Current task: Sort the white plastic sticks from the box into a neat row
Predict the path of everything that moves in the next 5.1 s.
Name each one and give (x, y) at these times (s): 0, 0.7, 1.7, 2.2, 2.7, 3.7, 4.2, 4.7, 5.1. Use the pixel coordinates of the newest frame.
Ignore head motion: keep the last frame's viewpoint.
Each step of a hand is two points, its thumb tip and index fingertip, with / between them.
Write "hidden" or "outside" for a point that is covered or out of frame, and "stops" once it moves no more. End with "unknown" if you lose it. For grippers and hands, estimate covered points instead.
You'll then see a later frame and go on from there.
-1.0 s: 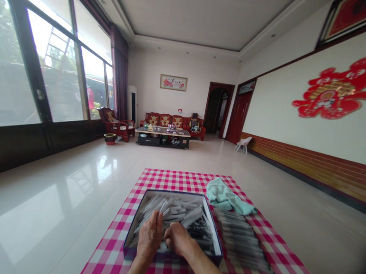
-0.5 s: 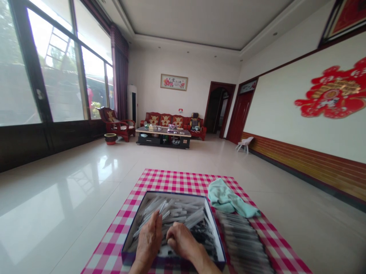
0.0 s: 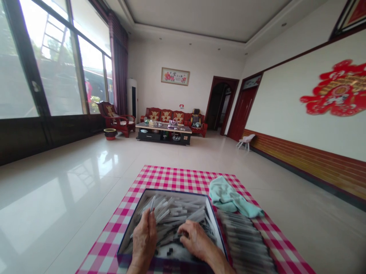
translucent white plastic stick: (152, 206) (146, 206) (151, 205) (166, 211) (165, 214) (175, 218) (174, 221) (174, 223) (174, 216)
left hand: (152, 214)/(154, 210) (146, 213)/(148, 209) (150, 214)/(153, 209) (163, 219)/(167, 218) (165, 222)/(169, 217) (169, 226)/(175, 221) (168, 225)/(170, 234) (166, 227)/(170, 230) (165, 226)/(172, 225)
right hand: (186, 238)/(178, 237) (164, 229)/(161, 231) (169, 227)/(165, 227) (170, 227)/(166, 218) (175, 215)/(173, 217) (180, 212)/(179, 209) (178, 214)/(179, 212) (178, 216)/(180, 216) (174, 223)/(172, 215)

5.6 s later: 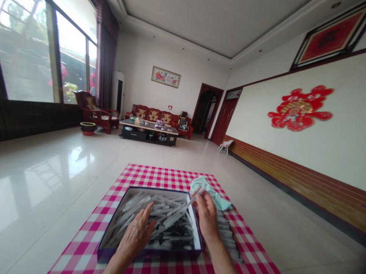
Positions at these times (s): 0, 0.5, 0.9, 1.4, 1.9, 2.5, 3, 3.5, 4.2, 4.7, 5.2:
translucent white plastic stick: (196, 196) (212, 229) hidden hidden hidden hidden hidden hidden hidden hidden hidden
translucent white plastic stick: hidden hidden hidden (144, 202) (147, 209) (150, 216) (150, 210) (149, 208) (147, 210) (149, 209) hidden
thin pen refill: hidden hidden hidden hidden hidden hidden (155, 216) (160, 211) (168, 202) (165, 206) (162, 213)
left hand: (154, 220)/(154, 206) (151, 218)/(153, 207) (143, 213)/(146, 206) (139, 211)/(143, 204) (149, 217)/(153, 209) (152, 217)/(153, 225) (148, 218)/(152, 206) (146, 219)/(150, 210) (146, 221)/(153, 209) (147, 221)/(154, 210) unknown
right hand: (198, 194)/(195, 191) (220, 232)/(210, 228) (219, 234)/(209, 226) (177, 225)/(169, 225) (170, 217)/(164, 221) (176, 212)/(169, 210) (160, 216)/(155, 213) (154, 215)/(152, 219) (179, 195)/(178, 196) (178, 194)/(177, 195) (173, 201)/(173, 202)

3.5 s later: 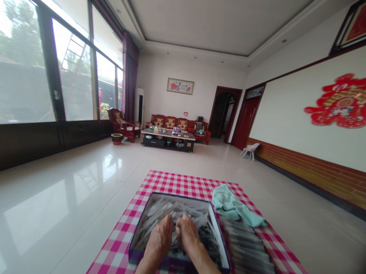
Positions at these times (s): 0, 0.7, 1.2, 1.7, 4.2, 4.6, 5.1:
translucent white plastic stick: (171, 215) (170, 217) (171, 217) hidden (176, 222) stops
thin pen refill: (182, 219) (189, 210) (187, 214) (184, 221) hidden hidden hidden
right hand: (177, 223)/(175, 227) (201, 204)/(199, 205) (199, 203)/(198, 204) (195, 210)/(195, 211) (180, 222)/(177, 221) stops

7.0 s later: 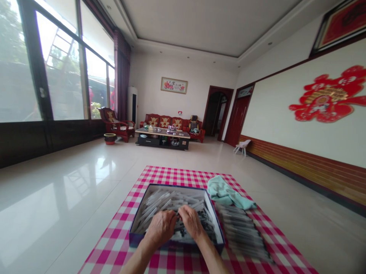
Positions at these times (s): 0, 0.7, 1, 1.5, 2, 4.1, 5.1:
translucent white plastic stick: (176, 214) (177, 216) (176, 215) (177, 212) (176, 211) (160, 199) (162, 198)
left hand: (175, 215)/(175, 223) (174, 216)/(174, 225) (175, 216)/(174, 225) (175, 214)/(176, 222) (176, 214)/(177, 220) (157, 205)/(160, 201) (160, 208)/(162, 199)
right hand: (181, 207)/(180, 218) (181, 207)/(180, 220) (179, 209)/(179, 222) (180, 207)/(181, 220) (180, 205)/(179, 220) (189, 224)/(178, 229) (178, 218)/(172, 218)

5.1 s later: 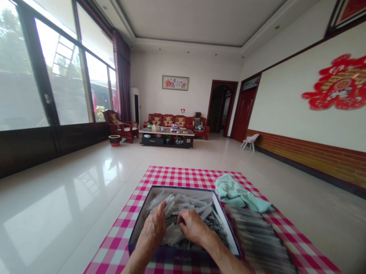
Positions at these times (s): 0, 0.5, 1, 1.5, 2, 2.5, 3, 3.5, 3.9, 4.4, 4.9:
translucent white plastic stick: (165, 202) (166, 202) (166, 203) (178, 213) (181, 216) (179, 220) (178, 221) (178, 220) (176, 218) (204, 216) (272, 232)
right hand: (184, 225)/(176, 225) (178, 226)/(174, 228) (172, 230)/(167, 229) (189, 215)/(184, 213) (189, 215)/(183, 212) (185, 217)/(181, 217) (183, 217)/(182, 226) (183, 215)/(181, 222) (181, 226)/(172, 215) (203, 217)/(197, 214) (272, 239)/(268, 234)

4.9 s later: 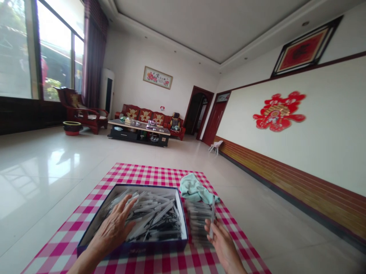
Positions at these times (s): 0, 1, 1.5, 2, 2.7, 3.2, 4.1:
left hand: (130, 218)/(137, 199) (129, 220)/(137, 203) (125, 216)/(131, 205) (115, 211)/(122, 207) (114, 211)/(122, 208) stops
right hand: (211, 223)/(210, 220) (209, 216)/(203, 214) (207, 219)/(198, 215) (203, 218)/(199, 216) (146, 228)/(140, 224) unknown

